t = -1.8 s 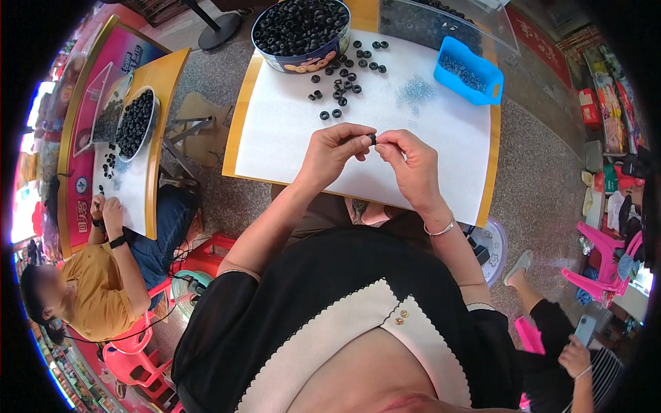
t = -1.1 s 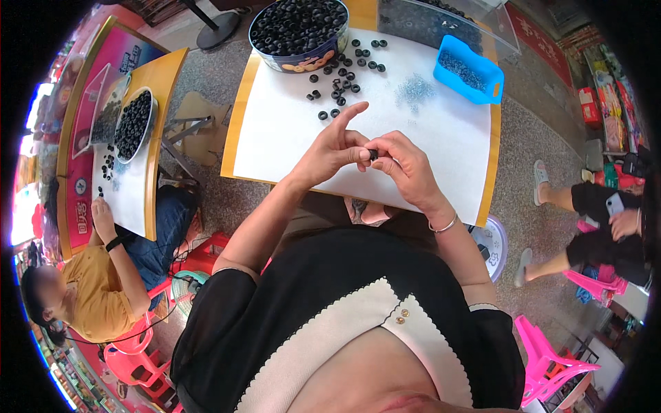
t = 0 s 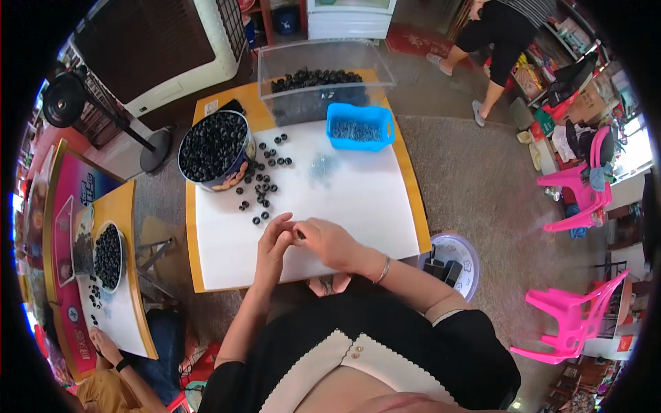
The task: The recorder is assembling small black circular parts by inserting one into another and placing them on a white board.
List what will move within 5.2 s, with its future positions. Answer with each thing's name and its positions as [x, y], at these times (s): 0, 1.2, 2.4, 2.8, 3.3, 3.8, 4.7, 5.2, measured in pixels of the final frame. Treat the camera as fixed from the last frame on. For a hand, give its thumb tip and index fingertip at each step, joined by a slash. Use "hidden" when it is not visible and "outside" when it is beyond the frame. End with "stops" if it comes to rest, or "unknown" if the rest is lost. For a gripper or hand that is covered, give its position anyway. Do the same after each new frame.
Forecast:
black plastic ring with insert: [301, 235] [310, 186] hidden hidden hidden hidden hidden hidden
black plastic ring: [256, 220] [256, 220] [256, 220] [258, 218] [268, 223] [302, 221] [306, 216] [312, 218]
small black insert: hidden hidden hidden [284, 200] [310, 219] [322, 220] stops
left hand: [289, 231]/[290, 213] [294, 223]/[302, 225] [255, 227]/[259, 226] [257, 221]/[253, 216] [266, 222]/[270, 214] [302, 222]/[299, 216] [302, 218]/[305, 210] [308, 219]/[313, 211]
right hand: [301, 243]/[298, 234] [312, 195]/[306, 178] [258, 181]/[259, 181] [291, 200]/[289, 197] [316, 220]/[311, 213] [339, 196]/[338, 191] [315, 217]/[314, 212] [317, 220]/[318, 216]

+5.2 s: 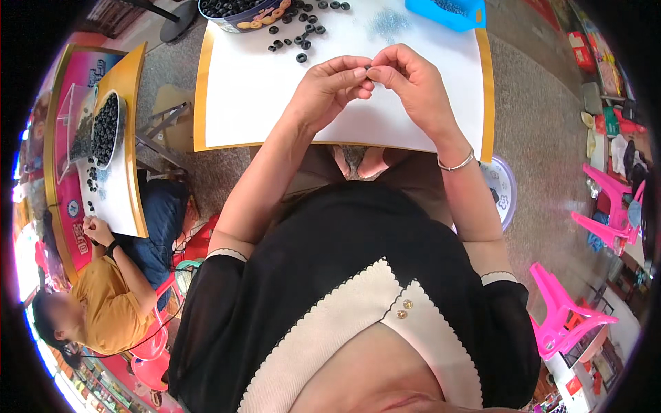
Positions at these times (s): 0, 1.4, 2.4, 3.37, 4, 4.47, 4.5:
black plastic ring: [368, 69] [430, 107] [425, 103] [279, 86] [344, 99] [350, 117] [350, 118]
small black insert: [376, 80] [376, 80] [376, 80] [376, 80] [359, 105] [356, 118] [356, 119]
left hand: [361, 70]/[369, 64] [422, 108]/[424, 92] [416, 105]/[420, 88] [269, 90]/[282, 76] [331, 100]/[343, 87] [345, 114]/[354, 101] [347, 114]/[354, 101]
right hand: [375, 71]/[376, 68] [483, 188]/[478, 187] [406, 162]/[400, 149] [410, 96]/[407, 88] [367, 107]/[365, 100] [364, 125]/[366, 119] [364, 126]/[366, 120]

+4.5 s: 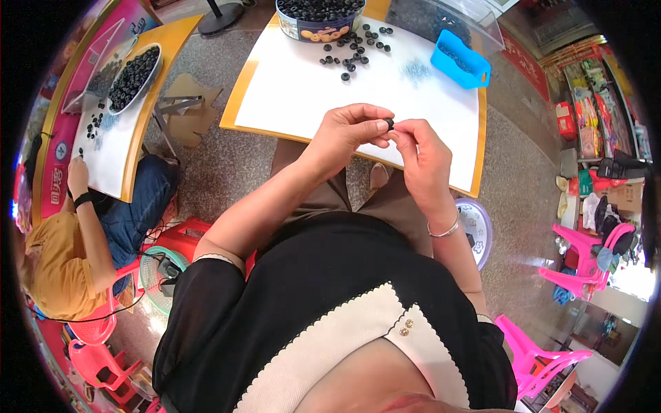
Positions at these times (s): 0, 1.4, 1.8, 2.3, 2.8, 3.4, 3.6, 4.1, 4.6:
black plastic ring: [388, 124] [399, 129] [394, 123] [418, 74] [437, 36] hidden hidden hidden hidden
black plastic ring: [351, 67] [351, 67] [351, 67] [351, 67] [351, 67] [351, 67] [351, 67] [352, 68] [386, 80]
left hand: [384, 123]/[389, 116] [397, 124]/[403, 106] [394, 112]/[393, 105] [390, 81]/[404, 111] [367, 91]/[372, 97] [370, 100]/[370, 103] [331, 68]/[330, 68] [351, 76]/[352, 67] [375, 80]/[377, 79]
right hand: [398, 133]/[399, 129] [396, 136]/[391, 116] [393, 130]/[389, 113] [378, 121]/[383, 110] [436, 42]/[432, 30] [403, 60]/[398, 57] [390, 97]/[386, 94] [383, 94]/[379, 92] [390, 91]/[389, 76]

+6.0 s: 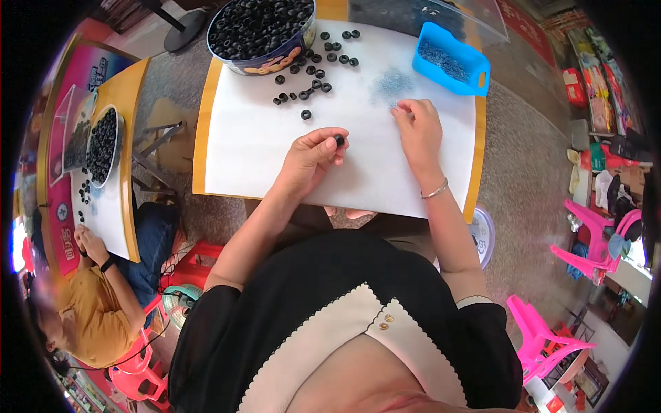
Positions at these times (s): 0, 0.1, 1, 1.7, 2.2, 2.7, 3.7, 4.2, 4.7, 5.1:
small black insert: [310, 90] [310, 90] [310, 90] [310, 90] [310, 90] [310, 92] [371, 118] [372, 118] [358, 125] [349, 143]
right hand: [397, 113]/[402, 108] [393, 112]/[398, 107] [358, 151]/[362, 145] [348, 153]/[356, 142] [350, 122]/[352, 118] [323, 91]/[316, 85] [381, 122]/[375, 111] [387, 121]/[376, 114] [369, 131]/[367, 119] [358, 148]/[358, 137]

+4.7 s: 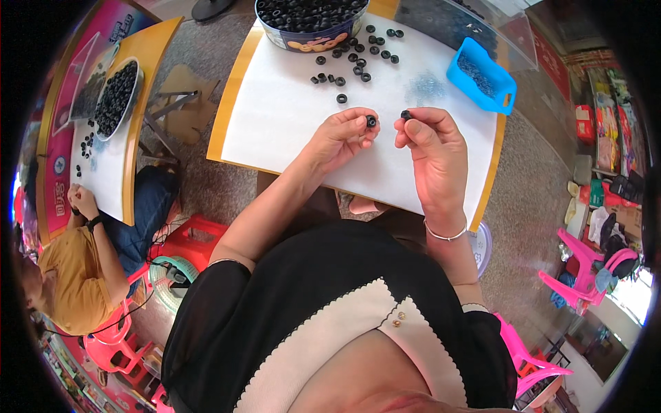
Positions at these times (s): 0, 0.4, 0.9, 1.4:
black plastic ring: [371, 121] [379, 128] [380, 135] [381, 144]
small black insert: [406, 115] [389, 131] [385, 139] [386, 148]
left hand: [361, 117]/[374, 116] [367, 124]/[379, 121] [374, 132]/[380, 127] [376, 145]/[380, 135]
right hand: [412, 123]/[410, 112] [395, 138]/[396, 128] [391, 145]/[391, 139] [389, 156]/[388, 139]

